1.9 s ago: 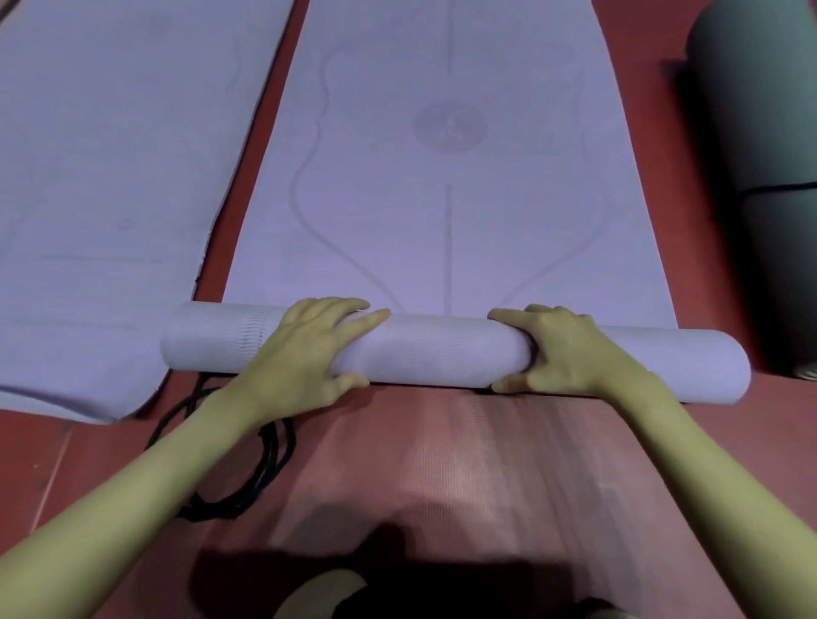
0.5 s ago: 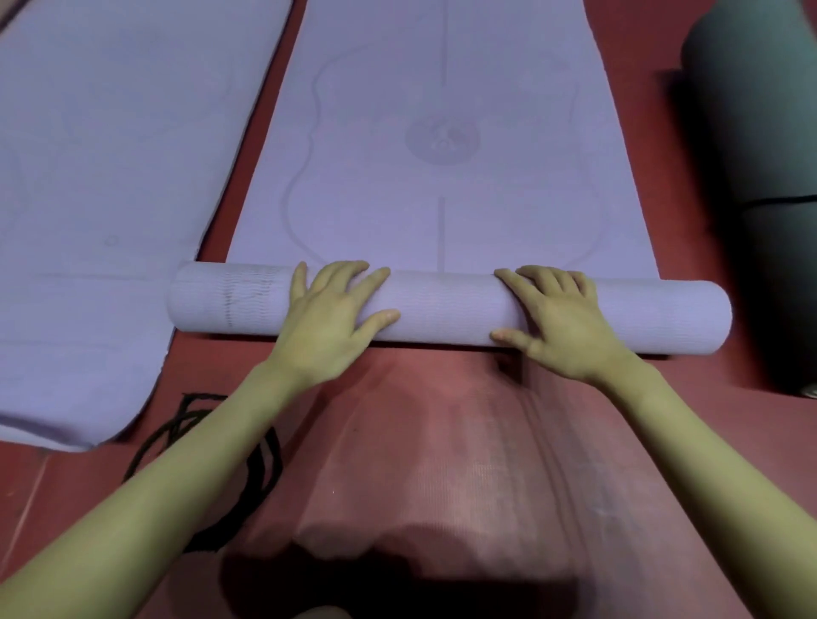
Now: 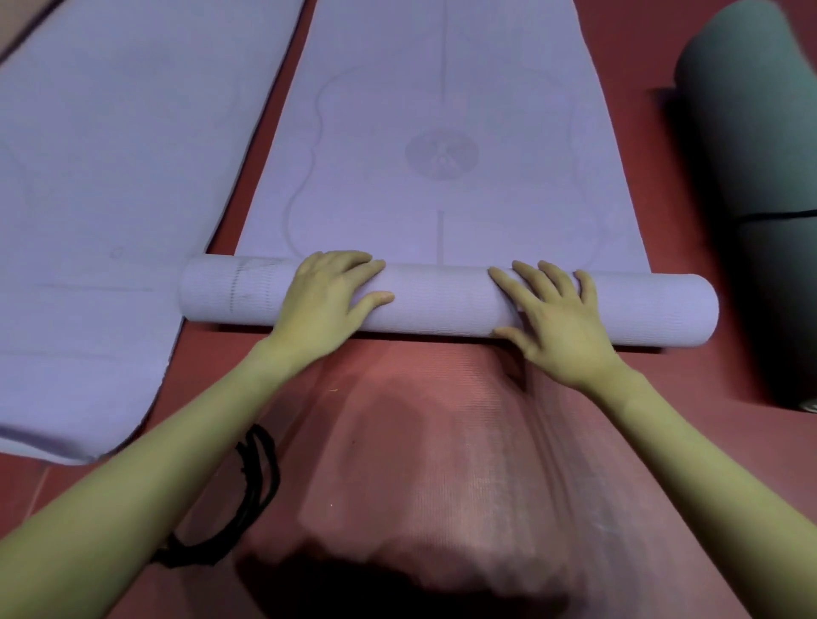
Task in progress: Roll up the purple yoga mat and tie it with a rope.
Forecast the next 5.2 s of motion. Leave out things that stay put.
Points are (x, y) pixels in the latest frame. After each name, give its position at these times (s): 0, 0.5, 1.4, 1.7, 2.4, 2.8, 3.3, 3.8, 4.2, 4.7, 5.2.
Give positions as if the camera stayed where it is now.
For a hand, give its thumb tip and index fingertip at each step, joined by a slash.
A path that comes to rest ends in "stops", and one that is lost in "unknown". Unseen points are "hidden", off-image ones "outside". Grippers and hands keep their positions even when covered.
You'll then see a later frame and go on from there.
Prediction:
purple yoga mat: (443, 236) (446, 229) (443, 284) (448, 279) (455, 243) (453, 232) (445, 224) (442, 310) (440, 304) (442, 273) (440, 253)
left hand: (390, 293)/(376, 262) (387, 320)/(374, 258) (387, 395)/(385, 316) (385, 391)/(364, 329) (385, 354)/(380, 279) (389, 293)/(377, 246) (385, 314)/(379, 236) (380, 442)/(368, 347) (388, 428)/(385, 340) (384, 384)/(372, 317) (373, 320)/(374, 263)
right hand: (495, 328)/(497, 274) (494, 330)/(489, 253) (481, 437)/(479, 328) (482, 396)/(469, 306) (491, 347)/(481, 257) (498, 344)/(493, 248) (506, 308)/(488, 240) (513, 440)/(491, 346) (509, 425)/(484, 337) (489, 386)/(481, 284) (487, 379)/(490, 282)

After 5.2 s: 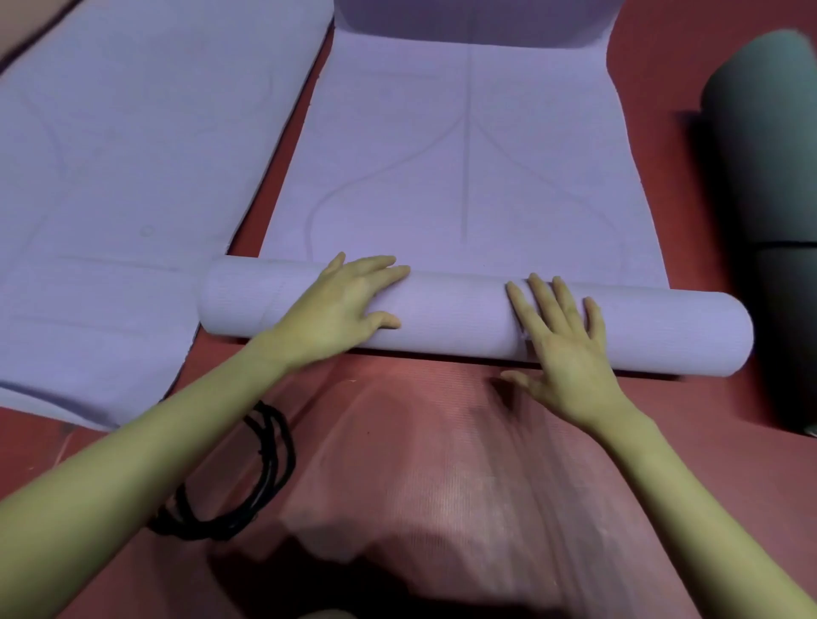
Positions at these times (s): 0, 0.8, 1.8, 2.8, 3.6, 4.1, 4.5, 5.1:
purple yoga mat: (468, 255) (468, 227) (477, 296) (479, 265) (478, 234) (481, 274) (480, 309) (481, 287)
left hand: (399, 316)/(404, 260) (406, 317)/(410, 232) (411, 430)/(424, 328) (419, 337)/(431, 270) (415, 325)/(418, 234) (409, 374)/(415, 278) (402, 431)/(414, 331) (433, 385)/(428, 294)
right hand: (504, 381)/(515, 287) (500, 341)/(512, 248) (509, 431)/(504, 333) (532, 392)/(526, 293) (523, 341)/(528, 245) (530, 382)/(527, 295) (515, 442)/(514, 332) (514, 393)/(516, 291)

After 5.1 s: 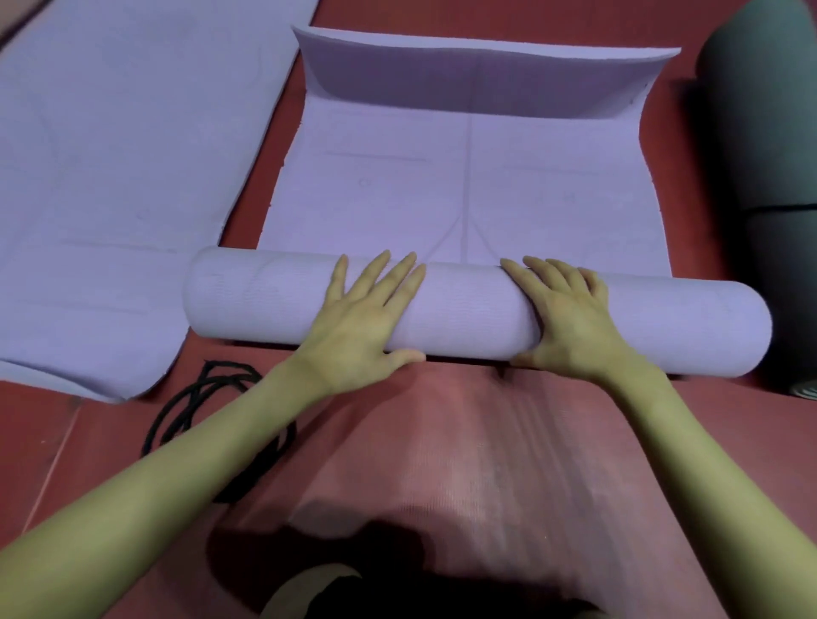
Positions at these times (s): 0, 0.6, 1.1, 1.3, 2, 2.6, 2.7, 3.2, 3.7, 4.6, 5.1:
purple yoga mat: (470, 255) (472, 237) (472, 226) (472, 220) (467, 317) (470, 289) (468, 288) (470, 263) (469, 242) (472, 327) (471, 297)
left hand: (424, 351)/(418, 264) (422, 313)/(421, 248) (437, 306)/(423, 207) (438, 296)/(423, 205) (420, 404)/(410, 304) (414, 323)/(412, 264) (417, 328)/(412, 269) (418, 293)/(414, 235) (416, 319)/(421, 214) (420, 395)/(420, 290) (423, 349)/(428, 261)
right hand: (505, 359)/(505, 259) (514, 309)/(518, 243) (483, 319)/(520, 230) (497, 320)/(518, 222) (499, 427)/(508, 318) (485, 365)/(504, 283) (489, 351)/(503, 271) (485, 337)/(513, 258) (489, 329)/(503, 220) (496, 408)/(501, 289) (504, 309)/(498, 276)

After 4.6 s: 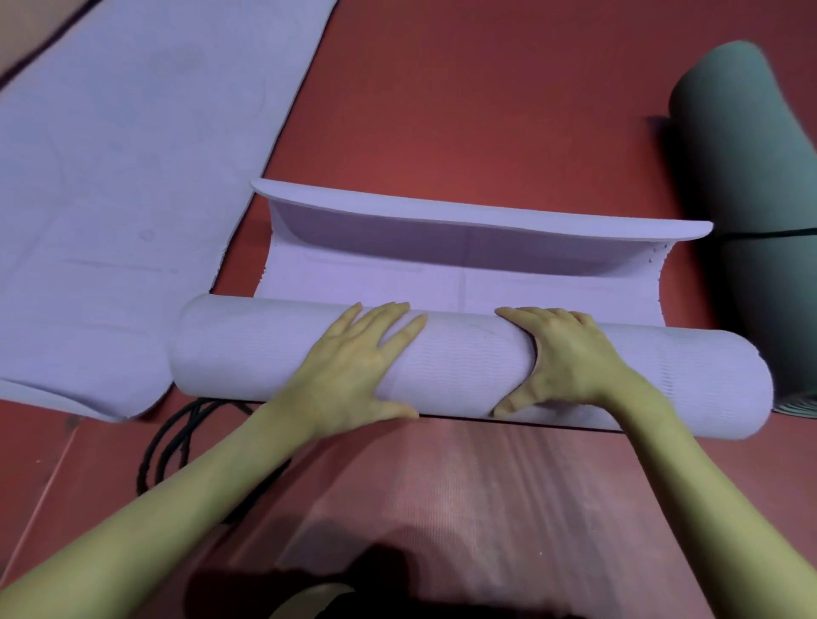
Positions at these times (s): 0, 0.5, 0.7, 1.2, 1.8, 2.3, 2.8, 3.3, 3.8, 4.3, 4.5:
purple yoga mat: (467, 345) (467, 316) (467, 312) (466, 294) (468, 335) (473, 353) (475, 317) (477, 357) (476, 347) (463, 333) (462, 332)
black rope loop: (211, 457) (211, 457) (211, 457) (211, 457) (211, 457) (211, 457) (211, 457) (211, 457) (211, 457) (178, 465) (184, 457)
left hand: (419, 410)/(418, 309) (421, 365)/(425, 282) (426, 358)/(419, 281) (406, 354)/(419, 249) (399, 389)/(417, 282) (403, 386)/(405, 301) (404, 370)/(387, 266) (385, 404)/(395, 309) (364, 351)/(331, 293) (296, 439)/(278, 431) (305, 447)/(279, 438)
right hand: (492, 422)/(494, 309) (498, 328)/(491, 296) (494, 305)/(488, 274) (483, 387)/(495, 273) (483, 401)/(486, 294) (489, 401)/(491, 303) (481, 415)/(497, 289) (491, 414)/(482, 299) (410, 390)/(389, 281) (377, 391)/(368, 277) (374, 386)/(361, 270)

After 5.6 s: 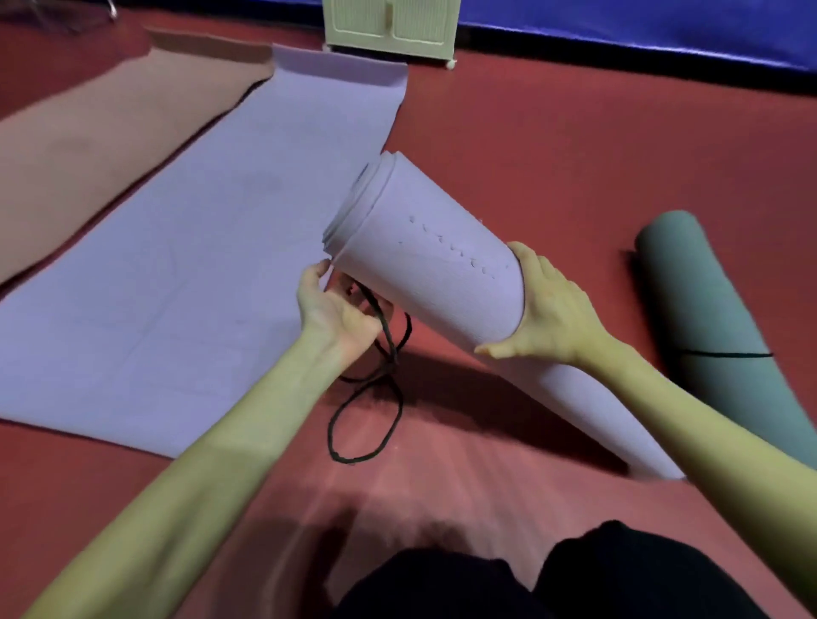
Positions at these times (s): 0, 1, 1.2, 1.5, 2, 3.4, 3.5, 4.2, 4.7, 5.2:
purple yoga mat: (492, 306) (655, 185) (662, 177) (630, 167) (629, 177) (647, 187) (646, 192) (614, 200) (611, 198) (611, 193)
black rope loop: (380, 325) outside outside outside outside outside outside outside outside outside
black rope loop: (373, 357) (425, 199) (449, 187) (446, 167) (448, 185) (412, 332) stops
black rope loop: (365, 419) (419, 404) stops
left hand: (338, 261)/(351, 277) outside outside outside outside outside outside outside outside outside
right hand: (475, 352)/(502, 249) outside outside outside outside outside outside outside outside outside

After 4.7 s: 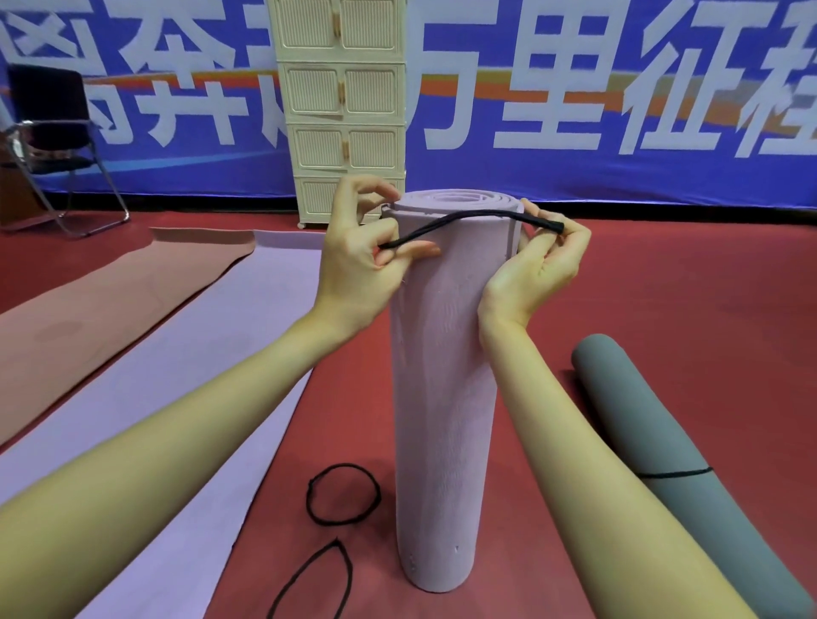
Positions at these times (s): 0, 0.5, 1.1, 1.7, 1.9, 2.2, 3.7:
purple yoga mat: (446, 383) (441, 381) (440, 382) (440, 382) (440, 382) (440, 382) (461, 398)
black rope loop: (462, 216) (458, 228) (443, 237) (442, 242) (444, 243) (444, 310) (457, 438)
left hand: (432, 232)/(379, 264) (422, 237)/(401, 246) (393, 248)/(403, 231) (381, 238)/(393, 241) (378, 232)/(397, 238) (377, 289)/(382, 307) (395, 205)/(407, 265)
right hand: (546, 241)/(542, 220) (534, 215)/(519, 223) (519, 227)/(509, 236) (505, 230)/(520, 254) (510, 240)/(523, 247) (504, 307)/(519, 316) (529, 297)/(514, 254)

